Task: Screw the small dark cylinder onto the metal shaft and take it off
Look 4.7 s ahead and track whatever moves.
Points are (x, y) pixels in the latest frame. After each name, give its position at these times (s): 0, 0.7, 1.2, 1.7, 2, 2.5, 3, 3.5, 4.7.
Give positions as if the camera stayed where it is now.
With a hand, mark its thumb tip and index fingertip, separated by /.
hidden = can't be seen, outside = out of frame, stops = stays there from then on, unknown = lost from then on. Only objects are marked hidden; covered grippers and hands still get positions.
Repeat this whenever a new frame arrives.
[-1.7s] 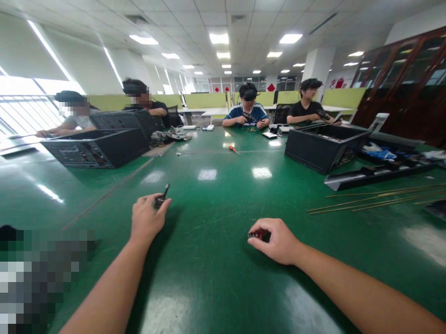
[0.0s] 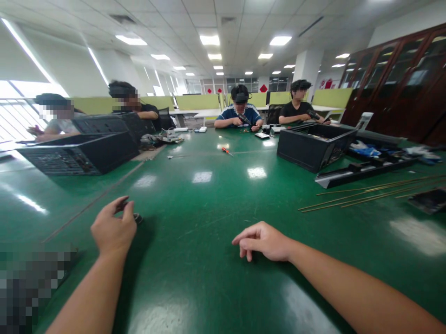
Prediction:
metal shaft with wide cylindrical base: (137, 219) (131, 219) (222, 262) (230, 241) (230, 245) (228, 247) (227, 246) (226, 247) (224, 244)
small dark cylinder: hidden (127, 212) (232, 255) (245, 238) (245, 241) (244, 243) stops
left hand: (132, 204)/(125, 198) (146, 215)/(136, 219) (230, 261)/(240, 253) (235, 244)/(239, 236) (233, 249)/(238, 241) (232, 251)/(235, 240) (231, 252)/(234, 239) (231, 251)/(234, 238) (228, 249)/(231, 237)
right hand: (238, 246)/(232, 247) (241, 254)/(233, 249) (246, 252)/(236, 233) (240, 244)/(236, 240) (237, 248)/(235, 246) (238, 249)/(236, 246) (239, 249)/(237, 247) (240, 249)/(238, 246) (241, 246)/(239, 244)

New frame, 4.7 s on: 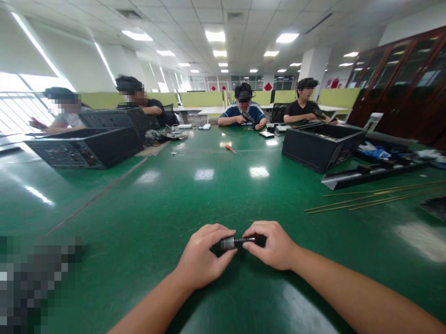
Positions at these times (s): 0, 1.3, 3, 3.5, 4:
metal shaft with wide cylindrical base: (229, 243) (227, 240) (188, 211) (158, 229) (89, 271)
small dark cylinder: (247, 240) (254, 235) (255, 234) (248, 241) (236, 255)
left hand: (233, 248)/(236, 236) (230, 245)/(233, 233) (194, 216)/(191, 205) unknown
right hand: (246, 246)/(243, 243) (249, 241)/(247, 239) (250, 240)/(248, 238) (246, 249)/(243, 244) (237, 264)/(229, 258)

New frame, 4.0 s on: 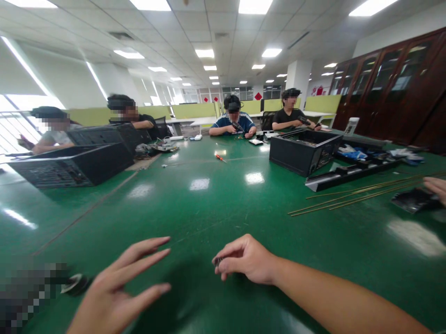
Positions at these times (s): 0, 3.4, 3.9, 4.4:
metal shaft with wide cylindrical base: (75, 284) (75, 284) (119, 268) (145, 258)
small dark cylinder: (217, 263) hidden hidden (141, 250)
right hand: (216, 271)/(212, 267) (219, 301)/(211, 278) (220, 305)/(211, 278) (221, 272)/(222, 224)

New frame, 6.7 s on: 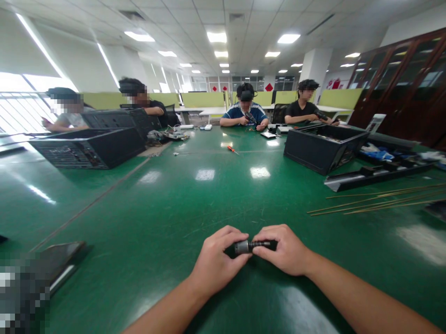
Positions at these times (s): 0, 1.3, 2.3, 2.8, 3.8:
metal shaft with wide cylindrical base: (242, 248) (240, 246) (239, 243) (238, 240) (236, 236)
small dark cylinder: (260, 244) (259, 243) (263, 239) (264, 237) (269, 231)
left hand: (247, 253)/(249, 240) (245, 250)/(248, 237) (245, 248)/(246, 234) (242, 244)/(245, 231) (242, 243)/(241, 229)
right hand: (254, 250)/(252, 251) (256, 248)/(253, 249) (259, 244)/(257, 245) (259, 243)/(258, 243) (263, 238)/(263, 238)

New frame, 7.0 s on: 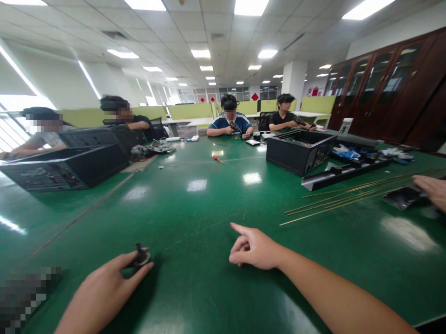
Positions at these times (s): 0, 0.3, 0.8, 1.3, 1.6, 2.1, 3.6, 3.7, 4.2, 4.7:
metal shaft with wide cylindrical base: hidden (216, 246) (213, 246) (217, 239) (216, 240) (214, 245) (209, 244) (208, 242) stops
small dark cylinder: hidden (223, 239) (230, 246) (235, 242) (237, 241) (237, 243) (238, 242) (237, 241) (237, 241) (240, 239)
right hand: (229, 264)/(230, 222) (238, 256)/(230, 225) (234, 263)/(229, 245) (229, 249)/(228, 250) (231, 247)/(229, 250) (230, 249)/(229, 252) (230, 248)/(231, 250) (230, 247)/(231, 249) stops

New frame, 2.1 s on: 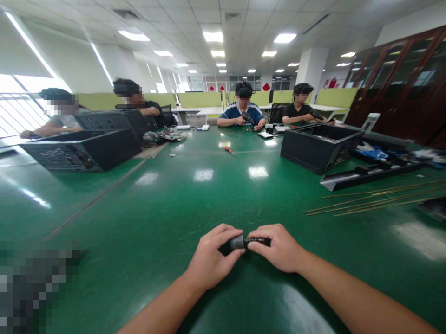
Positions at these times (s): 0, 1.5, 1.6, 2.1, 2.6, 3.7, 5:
metal shaft with wide cylindrical base: (238, 242) (234, 242) (232, 240) (231, 242) (230, 240) (226, 238) (87, 271)
left hand: (241, 248)/(245, 236) (237, 247)/(242, 233) (236, 246)/(240, 232) (234, 248)/(239, 231) (232, 245)/(237, 231) (229, 243)/(232, 231) unknown
right hand: (249, 245)/(247, 249) (249, 245)/(249, 247) (249, 244)/(249, 246) (251, 244)/(250, 245) (252, 242)/(251, 243) (253, 241)/(252, 242) outside

